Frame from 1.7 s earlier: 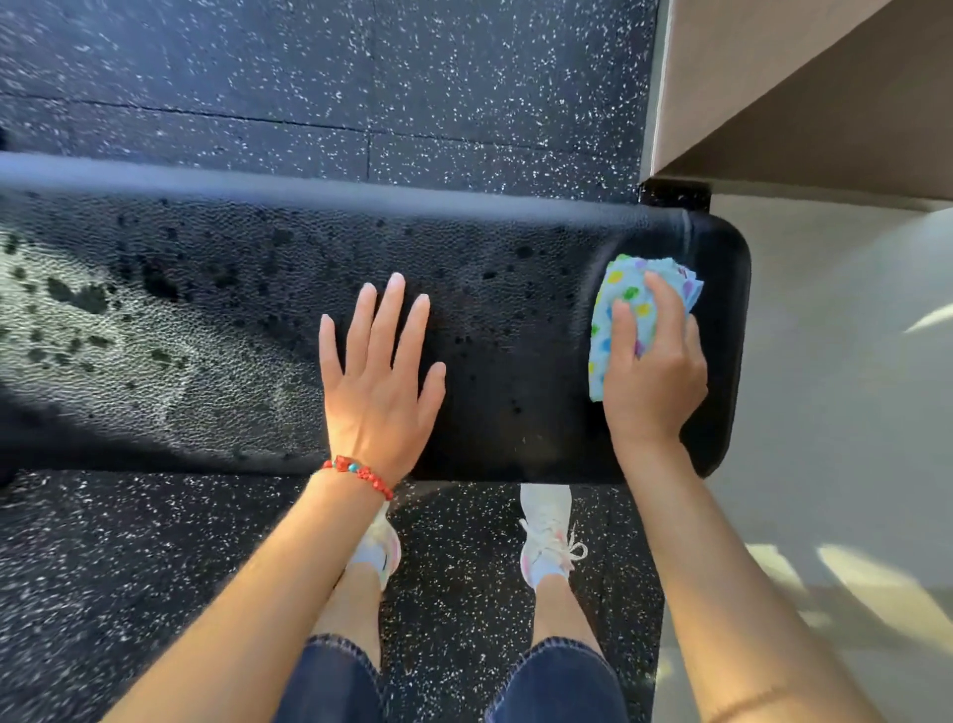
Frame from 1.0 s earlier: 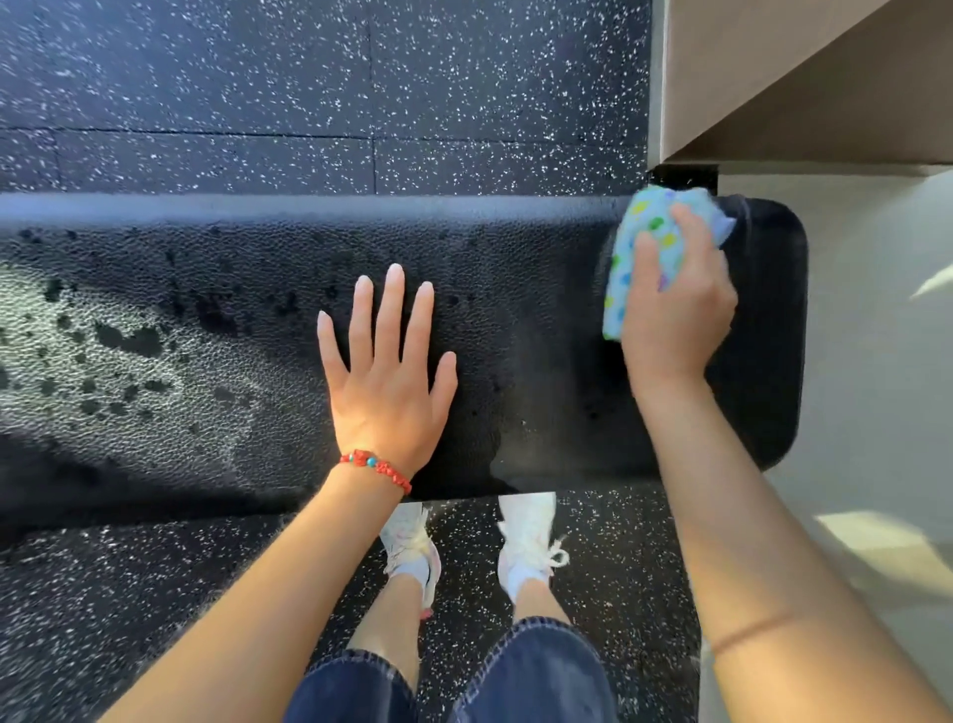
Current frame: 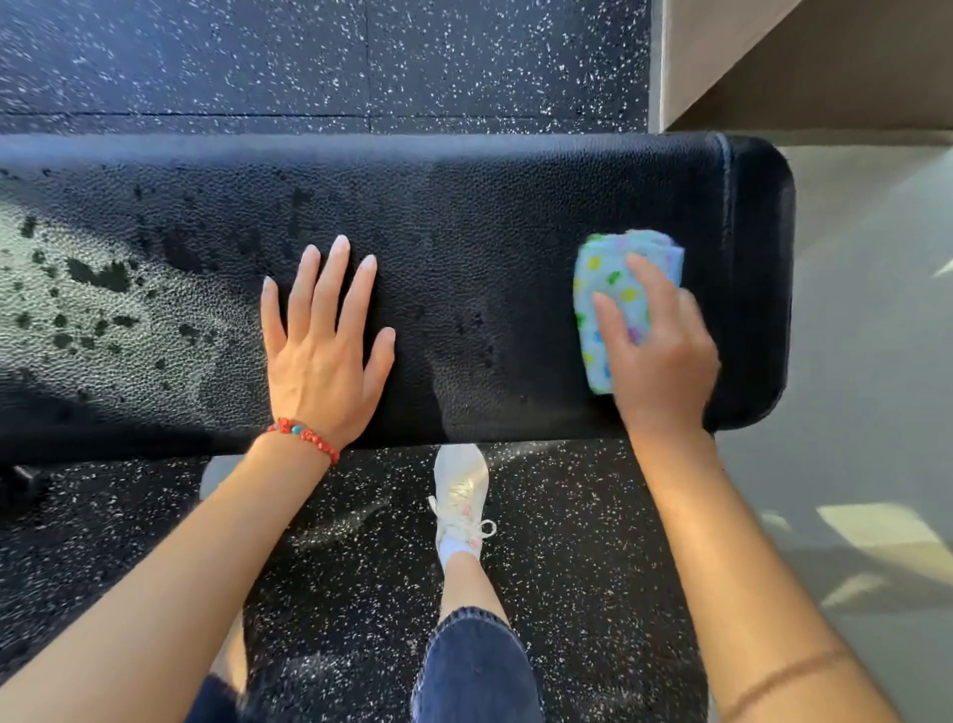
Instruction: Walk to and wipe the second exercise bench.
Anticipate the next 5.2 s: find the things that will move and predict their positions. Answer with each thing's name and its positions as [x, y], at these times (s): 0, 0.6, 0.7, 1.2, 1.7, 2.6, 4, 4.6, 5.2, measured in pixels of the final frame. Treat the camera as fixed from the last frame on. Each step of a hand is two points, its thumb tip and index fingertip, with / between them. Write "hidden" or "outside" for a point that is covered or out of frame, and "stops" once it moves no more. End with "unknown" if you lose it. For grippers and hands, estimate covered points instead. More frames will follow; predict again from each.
light blue rag with colorful dots: [622, 303] [478, 342] [528, 345] [337, 341] [270, 290] [290, 198] [184, 350] [225, 387] [40, 367]
left hand: [383, 324]/[361, 258] [296, 334]/[278, 269] [241, 331]/[218, 267] [201, 330]/[179, 263] [82, 304]/[56, 235] [12, 289]/outside outside outside outside
right hand: [606, 292]/[633, 264] [447, 334]/[483, 298] [510, 336]/[546, 303] [305, 334]/[333, 306] [244, 278]/[279, 250] [263, 177]/[300, 138] [162, 337]/[203, 312] [210, 376]/[238, 347] [15, 355]/[43, 329]

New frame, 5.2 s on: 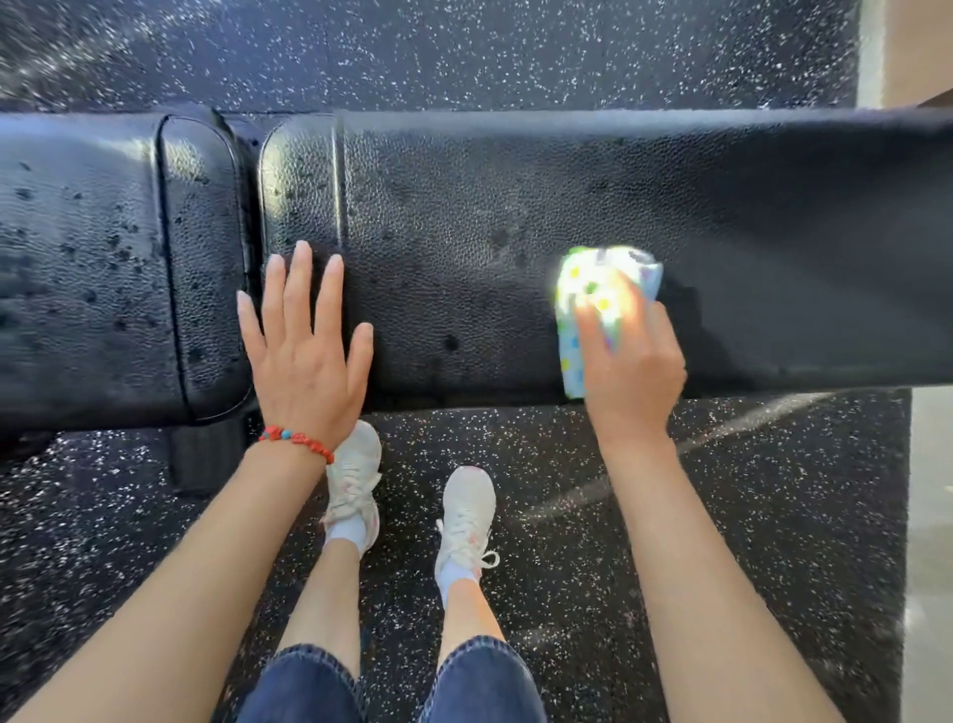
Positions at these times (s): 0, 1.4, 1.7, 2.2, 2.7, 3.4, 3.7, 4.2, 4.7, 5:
light blue rag with colorful dots: [602, 315] [500, 162] [624, 157] [408, 199] [308, 232] [283, 168] [283, 235] [210, 326] [175, 200] [183, 323]
left hand: [360, 317]/[330, 260] [234, 252]/[196, 187] [235, 253]/[195, 190] [234, 252]/[196, 190] [183, 263]/[164, 207] [166, 304]/[142, 240] [164, 307]/[145, 244] [64, 323]/[33, 266] [71, 326]/[40, 269] [24, 323]/outside
right hand: [581, 305]/[606, 282] [480, 139]/[508, 112] [617, 130]/[649, 107] [391, 191]/[404, 156] [285, 218]/[304, 191] [257, 145]/[280, 117] [259, 227]/[278, 192] [182, 312]/[200, 281] [141, 183]/[170, 145] [161, 316]/[175, 279]

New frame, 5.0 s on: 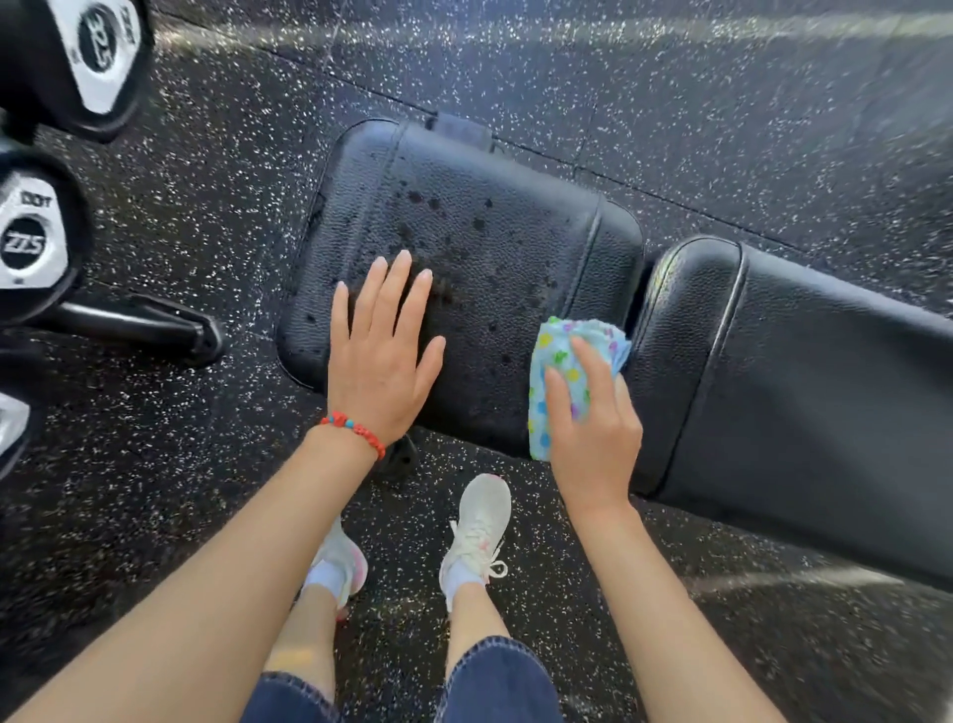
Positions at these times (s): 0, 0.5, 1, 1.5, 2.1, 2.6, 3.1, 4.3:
light blue rag with colorful dots: [570, 382] [517, 232] [472, 337] [432, 232] [379, 331] [493, 374] [482, 381] [509, 383]
left hand: [434, 331]/[417, 274] [355, 321]/[327, 269] [351, 321]/[327, 268] [339, 325]/[321, 271] [319, 330]/[323, 278] [316, 335]/[328, 281] [315, 335]/[325, 279] [348, 360]/[351, 294]
right hand: [555, 370]/[575, 342] [498, 217]/[512, 185] [450, 330]/[460, 306] [406, 224]/[423, 191] [356, 317]/[376, 293] [478, 356]/[509, 341] [474, 363]/[499, 346] [490, 377]/[517, 346]

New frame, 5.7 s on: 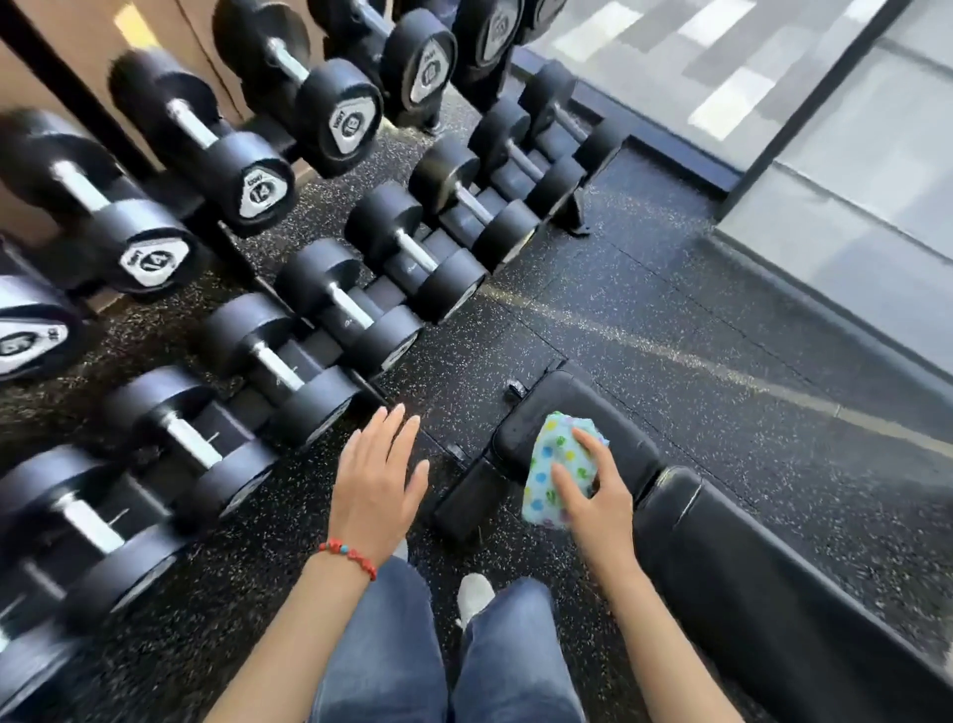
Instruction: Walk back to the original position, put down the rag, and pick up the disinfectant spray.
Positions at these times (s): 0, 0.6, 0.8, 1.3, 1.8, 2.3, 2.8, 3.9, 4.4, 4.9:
light blue rag with colorful dots: [560, 470] [341, 557] [232, 664] outside outside outside outside outside hidden hidden
left hand: [422, 458]/[412, 427] outside/[145, 687] outside outside outside outside unknown
right hand: [552, 468]/[568, 434] [330, 568]/[337, 493] [216, 680]/[213, 600] outside outside outside outside outside unknown

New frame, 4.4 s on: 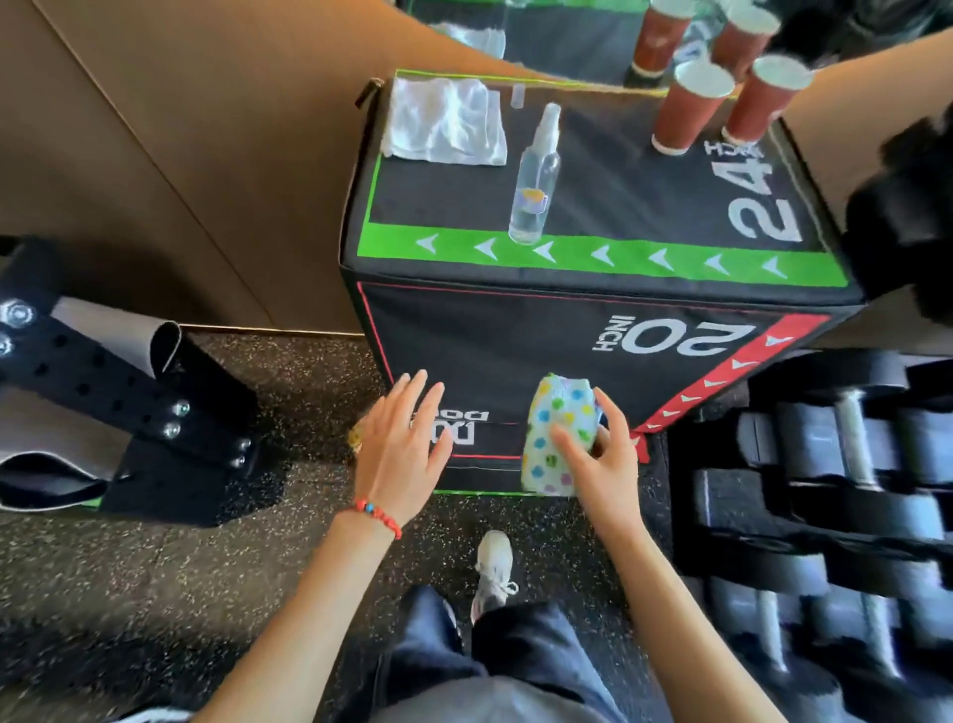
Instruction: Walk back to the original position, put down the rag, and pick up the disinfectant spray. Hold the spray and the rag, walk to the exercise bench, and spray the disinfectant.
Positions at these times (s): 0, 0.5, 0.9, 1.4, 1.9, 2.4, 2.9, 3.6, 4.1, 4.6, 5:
light blue rag with colorful dots: [560, 434] [553, 341] [516, 324] [465, 329] [476, 332] [603, 413] outside outside outside outside outside
clear spray bottle: [536, 179] [536, 179] [536, 179] [535, 178] [597, 219] [757, 471] outside outside outside hidden hidden
left hand: [441, 430]/[433, 392] [529, 320]/[533, 313] [515, 301]/[518, 305] [459, 310]/[463, 305] [475, 311]/[479, 308] [617, 393]/[617, 392] outside outside outside outside outside
right hand: [555, 428]/[589, 389] [547, 335]/[569, 290] [523, 310]/[529, 266] [513, 188]/[557, 153] [575, 223]/[600, 203] [738, 457]/[780, 448] outside outside outside unknown

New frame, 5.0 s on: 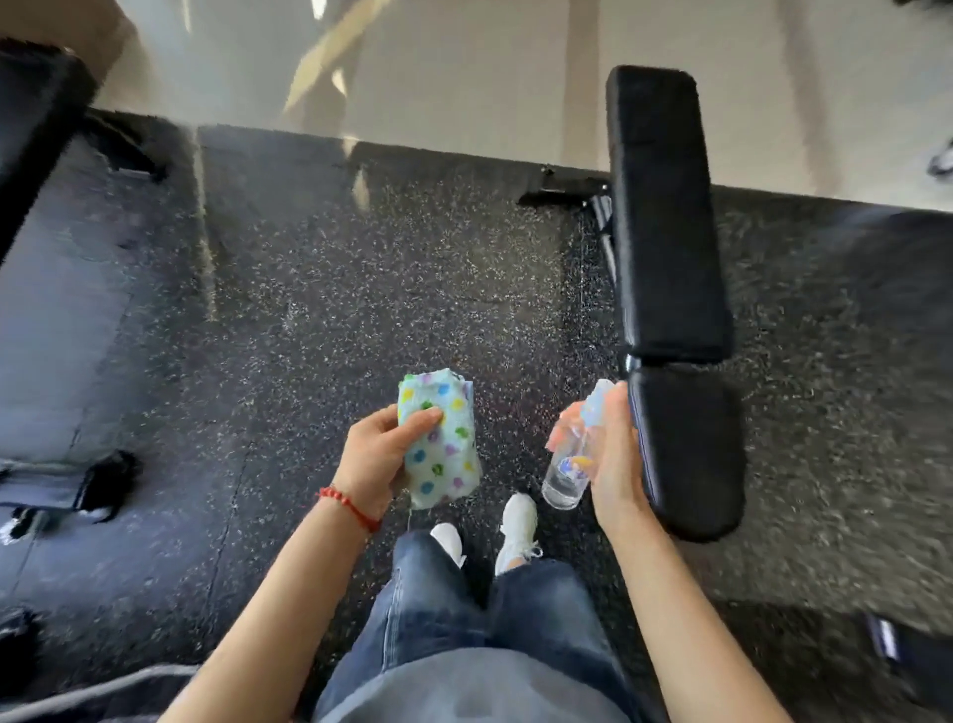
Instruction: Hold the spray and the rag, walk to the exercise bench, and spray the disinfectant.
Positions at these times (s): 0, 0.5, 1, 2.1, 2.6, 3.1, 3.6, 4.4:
light blue rag with colorful dots: [439, 437] [621, 418] [722, 394] [644, 210] [673, 126] [663, 49] outside outside
clear spray bottle: [576, 447] [744, 513] [817, 527] [729, 311] [756, 200] [747, 92] outside outside
left hand: [440, 415]/[440, 415] [632, 401]/[626, 401] [739, 377]/[723, 381] [656, 192]/[648, 201] [682, 109]/[673, 120] [669, 33]/[662, 45] outside outside
right hand: [608, 379]/[567, 427] [810, 459]/[736, 481] [877, 485]/[813, 505] [775, 268]/[725, 292] [788, 159]/[756, 187] [768, 59]/[740, 85] outside outside

